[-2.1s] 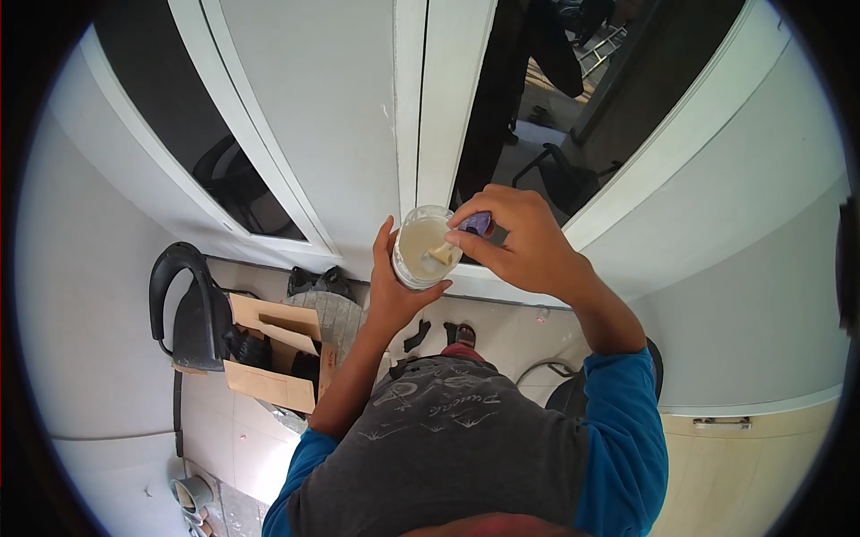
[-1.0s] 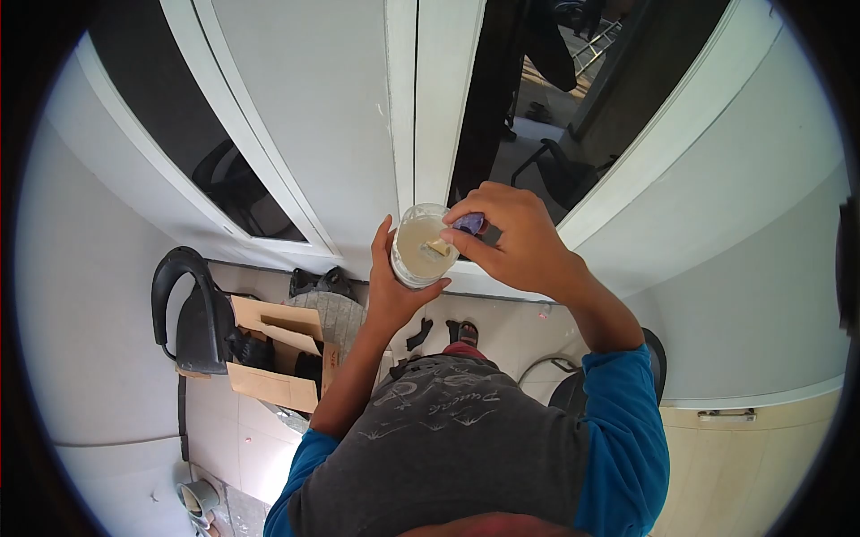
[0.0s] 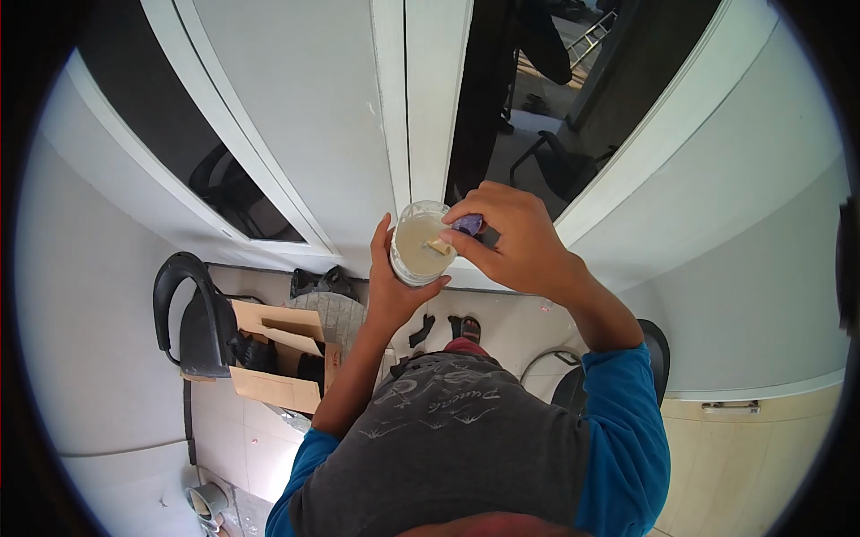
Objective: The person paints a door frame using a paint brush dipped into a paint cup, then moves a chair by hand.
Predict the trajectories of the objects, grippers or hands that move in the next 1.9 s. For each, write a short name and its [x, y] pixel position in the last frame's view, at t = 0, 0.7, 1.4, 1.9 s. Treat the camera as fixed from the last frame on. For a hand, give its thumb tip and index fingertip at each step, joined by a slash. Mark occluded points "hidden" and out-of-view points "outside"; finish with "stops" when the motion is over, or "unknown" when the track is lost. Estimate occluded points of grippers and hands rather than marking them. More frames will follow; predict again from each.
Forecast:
clear plastic paint cup: [422, 243] [424, 234] [465, 207] [486, 193]
wooden paint brush with purple handle tip: [462, 221] [477, 203] [535, 185] [553, 176]
left hand: [447, 280]/[387, 214] [447, 273]/[388, 208] [486, 251]/[436, 182] [506, 234]/[462, 171]

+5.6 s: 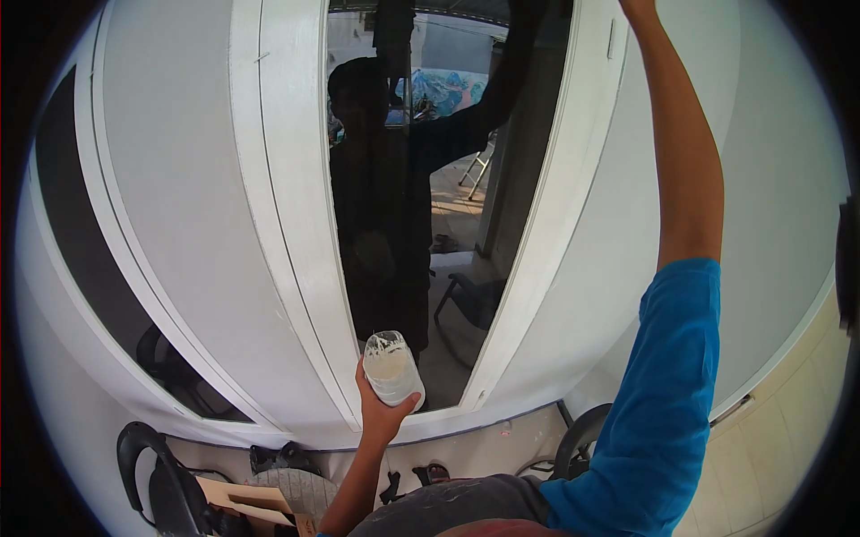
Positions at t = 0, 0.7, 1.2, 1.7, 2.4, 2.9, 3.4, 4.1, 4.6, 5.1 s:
clear plastic paint cup: [392, 371] [387, 369] [383, 368] [383, 385] [389, 461] [409, 457] [423, 467] outside hidden hidden
wooden paint brush with purple handle tip: hidden hidden hidden hidden [383, 354] [360, 436] [378, 472] outside hidden hidden

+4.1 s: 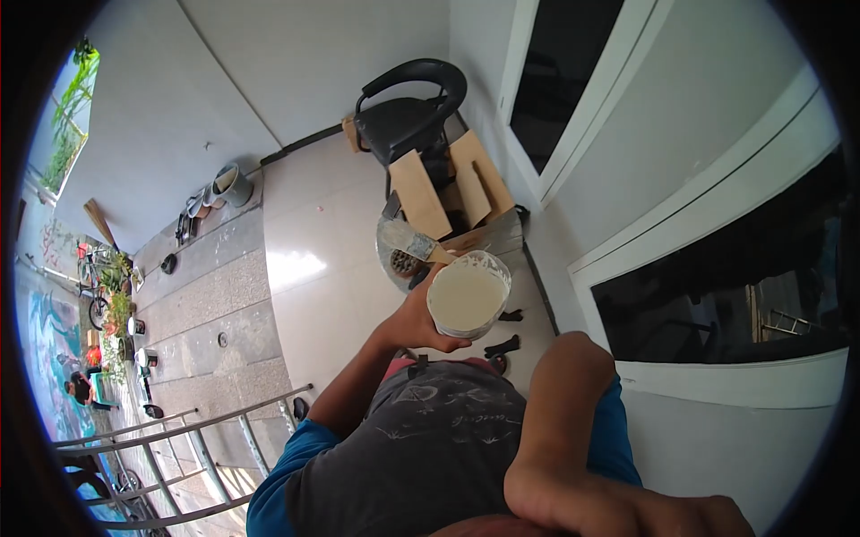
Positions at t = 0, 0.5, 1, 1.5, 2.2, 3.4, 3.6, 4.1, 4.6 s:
clear plastic paint cup: [468, 295] [316, 277] [265, 202] [277, 139] [276, 96] [338, 35] [339, 28] [340, 21] [346, 21]
wooden paint brush with purple handle tip: [431, 251] [284, 251] [242, 188] [264, 123] [278, 80] [343, 24] [346, 18] [348, 11] [354, 12]
left hand: [466, 347]/[468, 265] [321, 320]/[317, 251] [271, 227]/[269, 181] [277, 159]/[286, 126] [261, 110]/[289, 88] [323, 43]/[351, 29] [322, 36]/[351, 23] [323, 27]/[350, 17] [333, 28]/[359, 16]

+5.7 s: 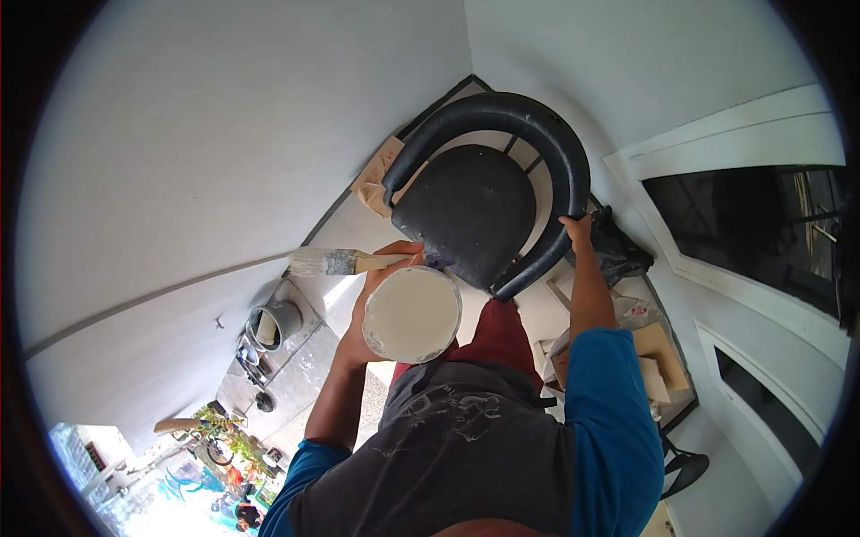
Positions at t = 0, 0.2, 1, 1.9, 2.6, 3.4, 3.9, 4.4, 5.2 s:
clear plastic paint cup: [411, 314] [387, 318] [362, 418] [273, 448] [278, 464] [308, 496] [301, 493] [313, 483] [335, 489]
wooden paint brush with purple handle tip: [363, 262] [341, 261] [329, 373] [239, 419] [253, 445] [288, 486] [278, 484] [293, 476] [317, 482]
black padded chair with curved backrest: [476, 201] [472, 208] [455, 239] [400, 278] [405, 351] [425, 365] [442, 356] [457, 351] [463, 351]
left hand: [436, 351]/[420, 258] [409, 356]/[400, 268] [362, 448]/[375, 394] [279, 461]/[268, 436] [285, 478]/[281, 457] [308, 506]/[313, 490] [310, 505]/[308, 486] [318, 494]/[313, 475] [341, 500]/[342, 487]
right hand: [559, 219]/[576, 211] [554, 242]/[575, 235] [497, 309]/[525, 300] [407, 362]/[434, 354] [391, 417]/[416, 415] [422, 431]/[446, 428] [454, 428]/[473, 423] [477, 427]/[493, 424] [479, 425]/[495, 429]

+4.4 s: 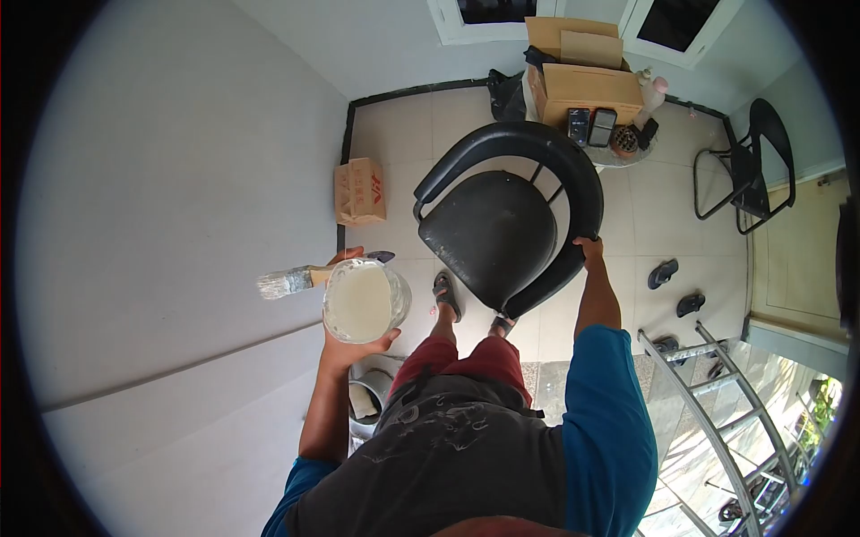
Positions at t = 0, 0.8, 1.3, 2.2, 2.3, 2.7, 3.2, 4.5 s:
clear plastic paint cup: [365, 301] [401, 286] [425, 276] [503, 375] [531, 393] [609, 451] [630, 483] [758, 329]
wooden paint brush with purple handle tip: [317, 275] [348, 253] [382, 226] [479, 297] [514, 316] [613, 384] [642, 433] [777, 285]
left hand: [393, 335]/[356, 280] [433, 317]/[414, 285] [444, 321]/[431, 229] [472, 406]/[519, 329] [492, 419]/[549, 346] [560, 466]/[629, 424] [587, 490]/[653, 465] [733, 346]/[773, 311]
right hand: [573, 243]/[588, 236] [575, 243]/[596, 239] [534, 338]/[557, 335] [547, 370]/[552, 369] [559, 366]/[563, 363] [610, 365]/[615, 354] [619, 408]/[626, 391] [750, 324]/[754, 312]

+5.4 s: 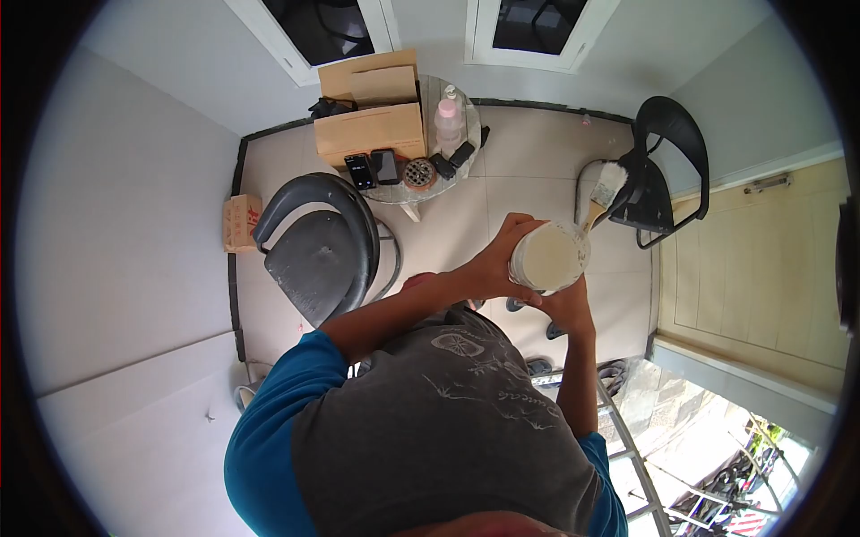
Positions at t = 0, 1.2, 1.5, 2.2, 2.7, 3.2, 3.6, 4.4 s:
clear plastic paint cup: [550, 256] [525, 140] [536, 146] [540, 146] [544, 143] [545, 142] [545, 142] [578, 124]
wooden paint brush with purple handle tip: [597, 209] [558, 91] [569, 99] [572, 99] [575, 96] [577, 95] [576, 95] [595, 80]
left hand: [536, 308]/[546, 224] [372, 178]/[343, 167] stops
right hand: [520, 291]/[556, 239] [483, 163]/[502, 143] [491, 167]/[516, 150] [497, 168]/[525, 147] [500, 167]/[528, 143] [501, 165]/[529, 143] [501, 165]/[529, 140] [547, 150]/[559, 130]

